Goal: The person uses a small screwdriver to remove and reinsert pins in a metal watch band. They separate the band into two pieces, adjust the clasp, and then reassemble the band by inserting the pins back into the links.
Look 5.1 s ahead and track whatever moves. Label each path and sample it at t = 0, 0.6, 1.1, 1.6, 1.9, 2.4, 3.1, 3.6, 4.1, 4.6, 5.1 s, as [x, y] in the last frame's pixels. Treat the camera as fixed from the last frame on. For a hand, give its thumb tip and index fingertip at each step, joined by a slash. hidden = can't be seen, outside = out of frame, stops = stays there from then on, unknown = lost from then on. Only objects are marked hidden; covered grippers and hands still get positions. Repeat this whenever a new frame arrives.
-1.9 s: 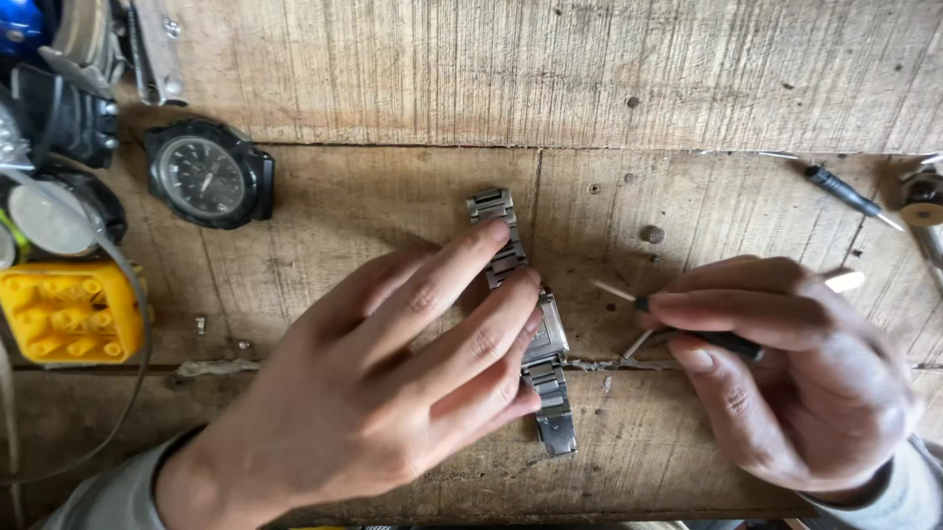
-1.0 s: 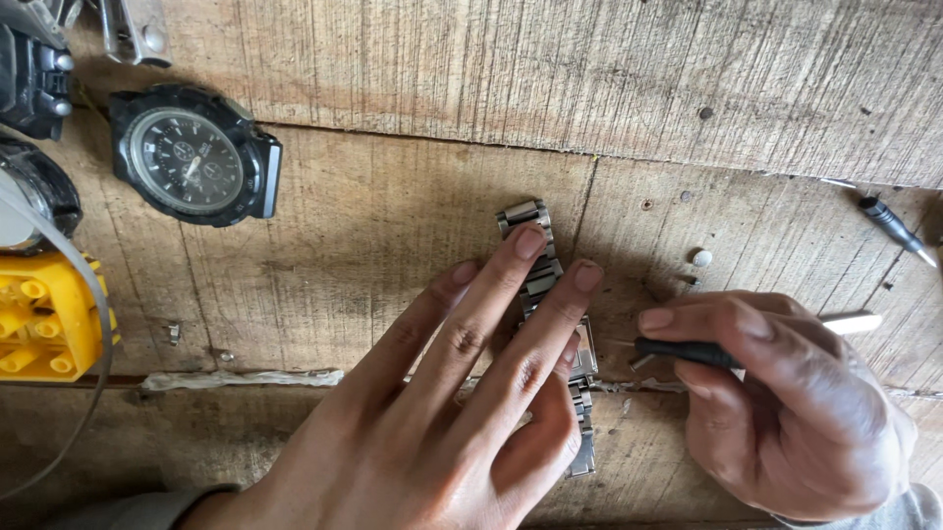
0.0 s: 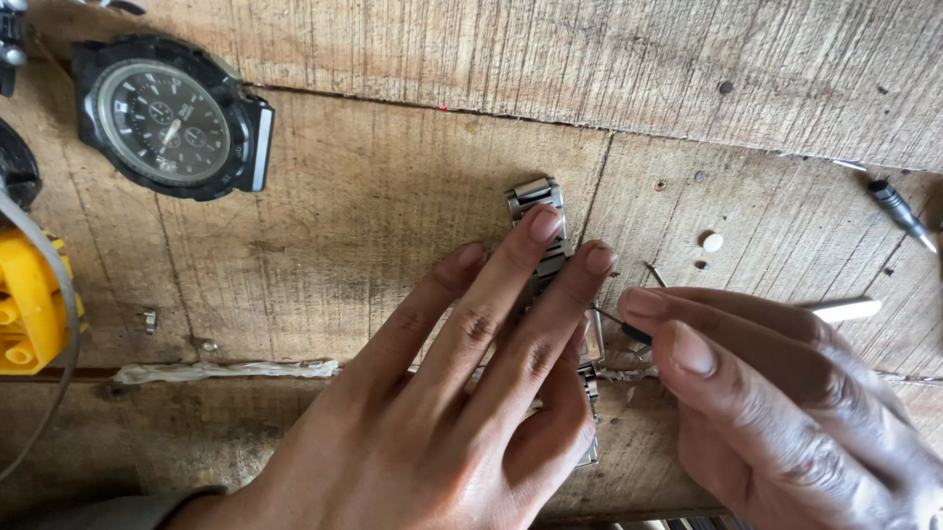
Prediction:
silver metal-band watch: [588, 336] [582, 331] [588, 338] [578, 340] [583, 349] [586, 349] [589, 346] [594, 352] [581, 368] [571, 363] [578, 357]
small black screwdriver: [637, 331] [661, 389] [646, 316] [623, 322] [639, 329] [656, 353] [639, 331] [689, 328] [663, 334] [658, 363] [674, 369]
left hand: [603, 387]/[583, 324] [613, 383]/[597, 262] [594, 386]/[564, 362] [591, 395]/[552, 357] [594, 403]/[559, 363] [584, 400]/[561, 350] [597, 407]/[570, 342] [601, 409]/[581, 339] [586, 421]/[613, 319] [577, 433]/[607, 324] [580, 427]/[568, 378]
right hand: [662, 371]/[661, 343] [604, 385]/[626, 334] [636, 331]/[661, 291] [662, 382]/[660, 347] [640, 355]/[674, 337] [633, 392]/[629, 339] [686, 378]/[680, 317] [642, 344]/[642, 307] [677, 376]/[679, 328] [683, 362]/[719, 379] [660, 381]/[729, 380]

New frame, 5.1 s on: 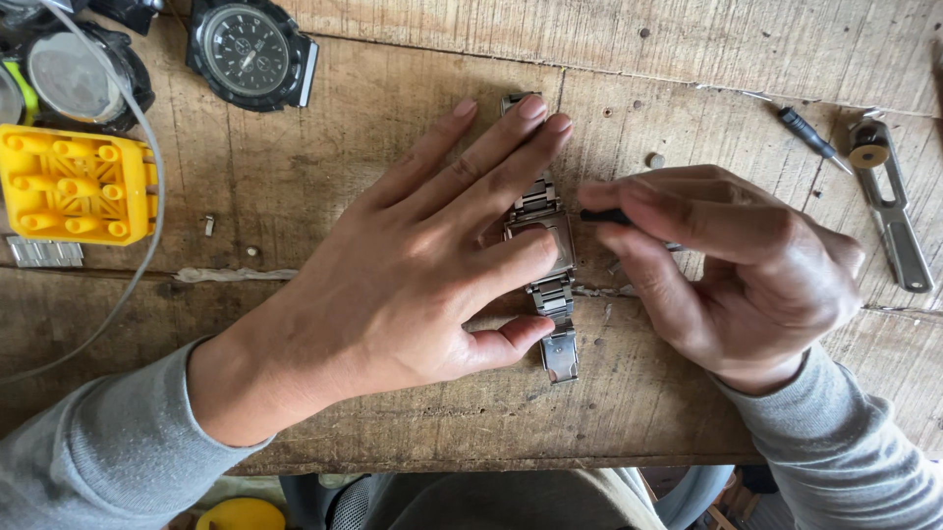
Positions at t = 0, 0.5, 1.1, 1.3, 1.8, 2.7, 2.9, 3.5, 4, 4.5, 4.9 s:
small black screwdriver: [607, 216] [644, 260] [637, 262] [627, 267] [626, 270] [627, 266] [624, 270] [623, 267] [619, 269] [624, 287] [614, 293]
left hand: [555, 314]/[535, 248] [552, 310]/[535, 251] [555, 320]/[570, 247] [555, 319]/[565, 247] [549, 321]/[561, 245] [510, 299]/[566, 231] [520, 295]/[565, 238] [516, 295]/[565, 235] [507, 288]/[567, 236] [511, 284]/[562, 239] [533, 279]/[549, 253]
right hand: [601, 234]/[642, 211] [652, 273]/[674, 235] [641, 293]/[653, 241] [627, 298]/[635, 246] [635, 298]/[648, 253] [655, 294]/[675, 259] [646, 297]/[674, 261] [654, 296]/[673, 269] [643, 296]/[668, 271] [589, 323]/[654, 279] [567, 297]/[637, 296]

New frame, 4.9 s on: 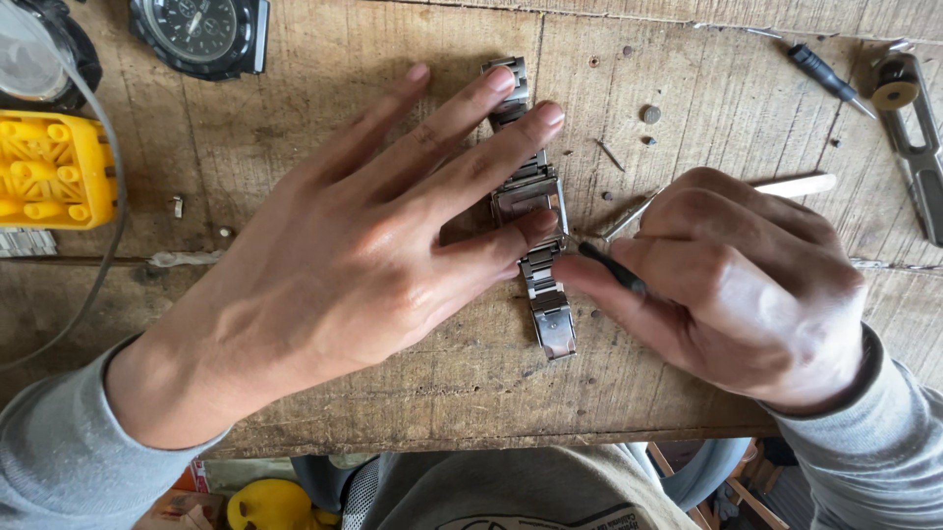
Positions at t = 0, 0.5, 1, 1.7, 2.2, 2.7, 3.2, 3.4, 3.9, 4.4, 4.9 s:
silver metal-band watch: [529, 205] [526, 205] [540, 220] [565, 207] [552, 201] [546, 203] [558, 221] [540, 227] [546, 254] [554, 276] [555, 277]
small black screwdriver: [604, 262] [591, 247] [764, 180] [766, 149] [796, 141] [789, 138] hidden hidden hidden hidden hidden
left hand: [518, 252]/[532, 223] [520, 273]/[518, 223] [523, 270]/[535, 194] [545, 257]/[549, 185] [534, 258]/[569, 187] [496, 243]/[596, 203] [516, 241]/[571, 212] [533, 279]/[555, 148] [541, 277]/[551, 247] [549, 286]/[557, 273] [544, 290]/[555, 264]
right hand: [554, 269]/[629, 264] [519, 262]/[660, 290] [821, 151]/[810, 171] [740, 153]/[804, 116] [767, 145]/[820, 104] [768, 142]/[812, 114] [690, 260]/[645, 234] [554, 288]/[624, 232] [572, 289]/[602, 257] [566, 298]/[603, 277] [571, 294]/[608, 265]

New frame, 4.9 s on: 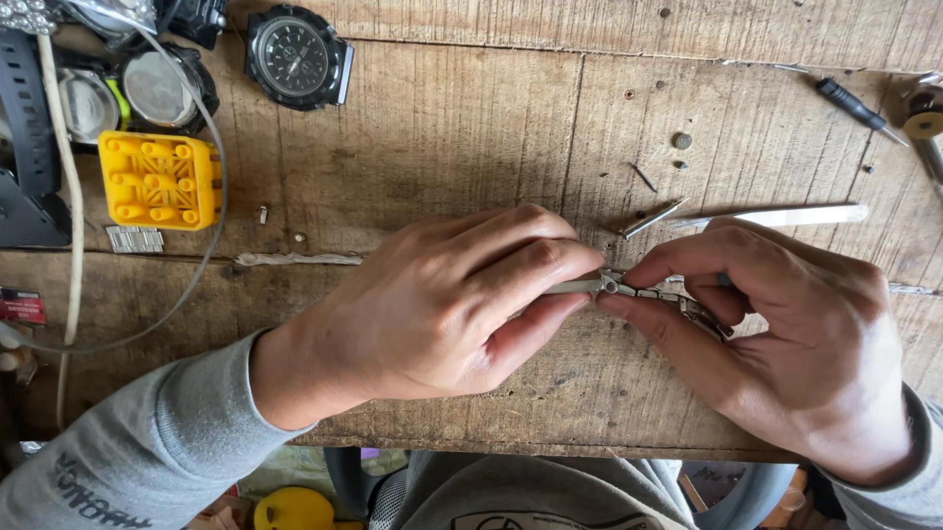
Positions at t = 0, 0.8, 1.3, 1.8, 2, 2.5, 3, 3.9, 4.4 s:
silver metal-band watch: [592, 284] [597, 275] [597, 249] [604, 246] [611, 240] [604, 207] [594, 208] [575, 167] [583, 164]
small black screwdriver: hidden [730, 274] [724, 250] [729, 246] [734, 243] [723, 221] [723, 207] [723, 180] [736, 178]
left hand: [582, 294]/[592, 270] [569, 284]/[589, 257] [549, 255]/[595, 217] [561, 257]/[597, 210] [562, 263]/[604, 208] [534, 230]/[594, 189] [479, 208]/[574, 205] [522, 188]/[563, 134] [526, 178]/[568, 144]
right hand: [606, 301]/[641, 275] [616, 288]/[649, 256] [616, 261]/[651, 233] [620, 259]/[654, 233] [628, 256]/[655, 235] [617, 224]/[652, 197] [616, 194]/[639, 208] [619, 179]/[645, 170] [624, 172]/[657, 168]

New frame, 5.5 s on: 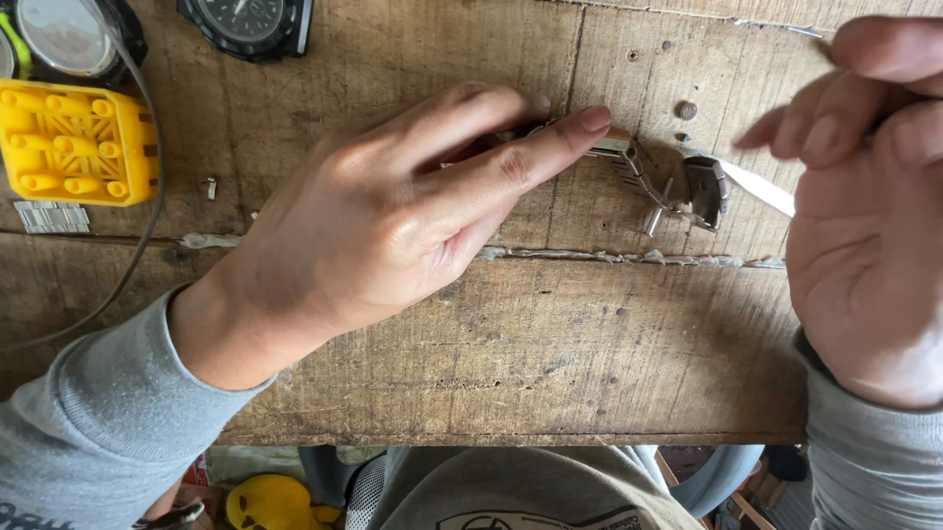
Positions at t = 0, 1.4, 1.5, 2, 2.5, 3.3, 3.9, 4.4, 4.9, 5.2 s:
silver metal-band watch: [607, 149] [610, 141] [611, 141] [611, 143] [612, 143] [605, 134] [538, 138] [517, 152] stops
small black screwdriver: hidden [724, 161] [725, 160] [712, 163] [712, 162] [774, 148] [660, 178] [648, 192] [617, 203] [620, 202]
left hand: [517, 168]/[589, 132] [550, 165]/[592, 126] [551, 166]/[593, 126] [555, 167]/[594, 126] [558, 161]/[597, 124] [580, 156]/[556, 153] [532, 167]/[528, 133] [538, 170]/[505, 154] [530, 167]/[495, 162] [528, 166]/[492, 162]
right hand: [912, 133]/[869, 116] [694, 160]/[708, 146] [691, 154]/[706, 139] [685, 158]/[688, 146] [682, 156]/[685, 144] [720, 139]/[739, 123] [659, 206]/[665, 181] [615, 199]/[630, 157] [593, 202]/[621, 173] [594, 196]/[622, 171]

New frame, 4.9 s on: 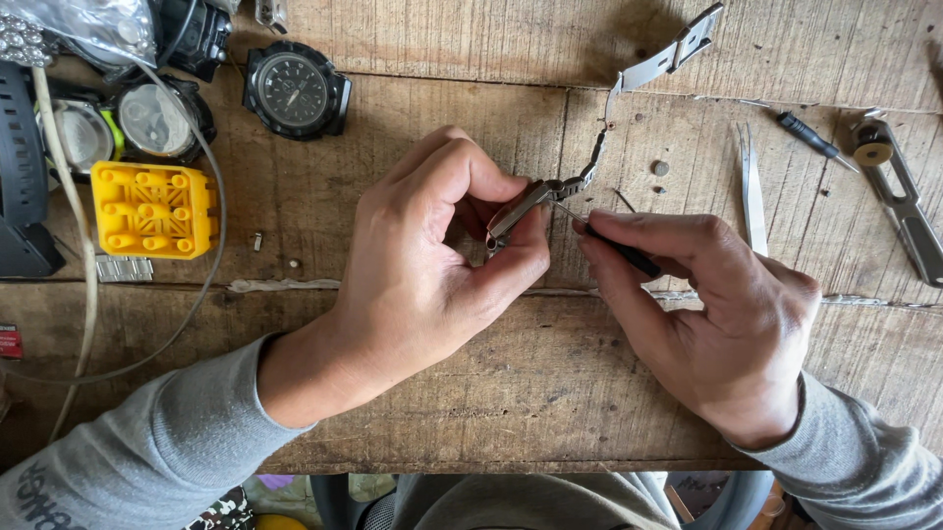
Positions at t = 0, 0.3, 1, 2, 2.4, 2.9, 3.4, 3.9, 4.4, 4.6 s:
silver metal-band watch: [522, 209] [521, 208] [520, 208] [525, 217] [525, 215] [527, 219] [532, 224] [562, 211] stops
small black screwdriver: [611, 244] [614, 243] [613, 244] [598, 230] [610, 253] [605, 252] [596, 235] [704, 231] [673, 209] [671, 212]
left hand: [537, 218]/[508, 215] [535, 217]/[507, 215] [534, 215]/[504, 217] [538, 224]/[507, 226] [538, 234]/[505, 228] [542, 227]/[511, 226] [549, 227]/[514, 229] [554, 227]/[531, 238] [554, 214]/[532, 230] [554, 214]/[534, 226]
right hand: [591, 244]/[613, 220] [592, 238]/[614, 219] [593, 237]/[612, 220] [593, 238]/[601, 217] [591, 248]/[611, 228] [574, 254]/[624, 220] [604, 241]/[627, 240] [685, 250]/[672, 225] [675, 213]/[651, 204] [673, 217]/[656, 206]

